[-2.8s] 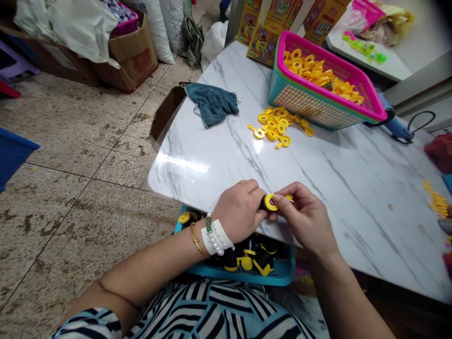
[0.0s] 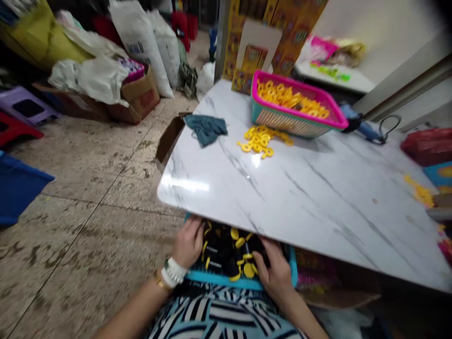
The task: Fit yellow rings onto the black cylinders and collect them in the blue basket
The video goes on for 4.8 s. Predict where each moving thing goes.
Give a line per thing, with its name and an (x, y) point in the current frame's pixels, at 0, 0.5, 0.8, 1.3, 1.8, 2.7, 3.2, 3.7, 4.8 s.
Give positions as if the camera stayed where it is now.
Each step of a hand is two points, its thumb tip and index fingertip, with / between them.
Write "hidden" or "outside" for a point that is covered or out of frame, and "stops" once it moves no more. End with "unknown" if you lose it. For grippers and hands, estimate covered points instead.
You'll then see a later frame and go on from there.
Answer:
blue basket of black cylinders: (237, 254) (256, 247) (256, 247) (244, 259) (256, 298) outside outside hidden outside
left hand: (201, 225)/(208, 214) (219, 212)/(230, 199) (211, 223)/(222, 210) (196, 218)/(196, 210) (200, 257)/(199, 237) (270, 297)/(266, 265) outside outside (303, 119)/(306, 111)
right hand: (259, 253)/(260, 235) (285, 150)/(286, 143) (292, 151)/(298, 138) (298, 249)/(293, 248) (301, 290)/(297, 284) outside outside unknown

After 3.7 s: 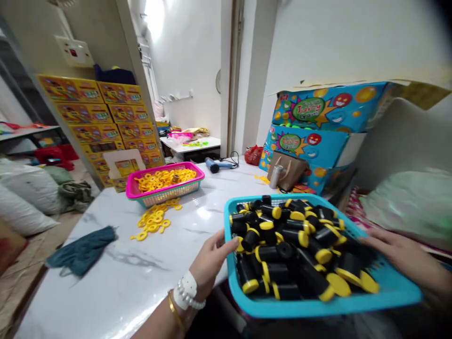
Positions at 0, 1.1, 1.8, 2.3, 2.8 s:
blue basket of black cylinders: (304, 252) (238, 180) (229, 171) stops
left hand: (243, 239)/(246, 228) (181, 190)/(181, 184) (173, 194)/(172, 188) (179, 192)/(177, 188) (155, 232)/(153, 229)

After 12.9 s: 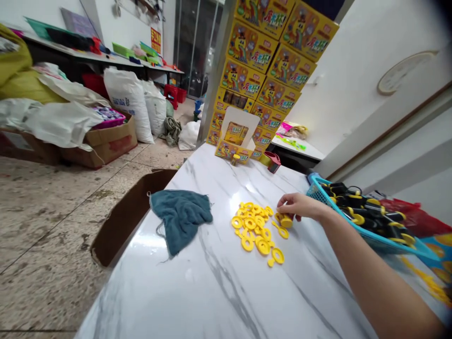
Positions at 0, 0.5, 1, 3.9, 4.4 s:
right hand: (278, 210)/(280, 208) (243, 160)/(250, 156) outside unknown

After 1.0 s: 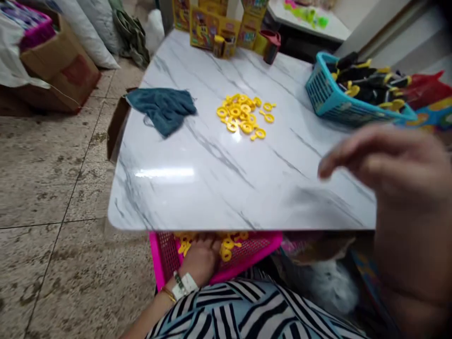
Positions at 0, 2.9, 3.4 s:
pink and teal nested baskets of yellow rings: (212, 254) (223, 234) (224, 223)
left hand: (220, 259)/(222, 246) (231, 242)/(230, 234) (224, 238)/(225, 226)

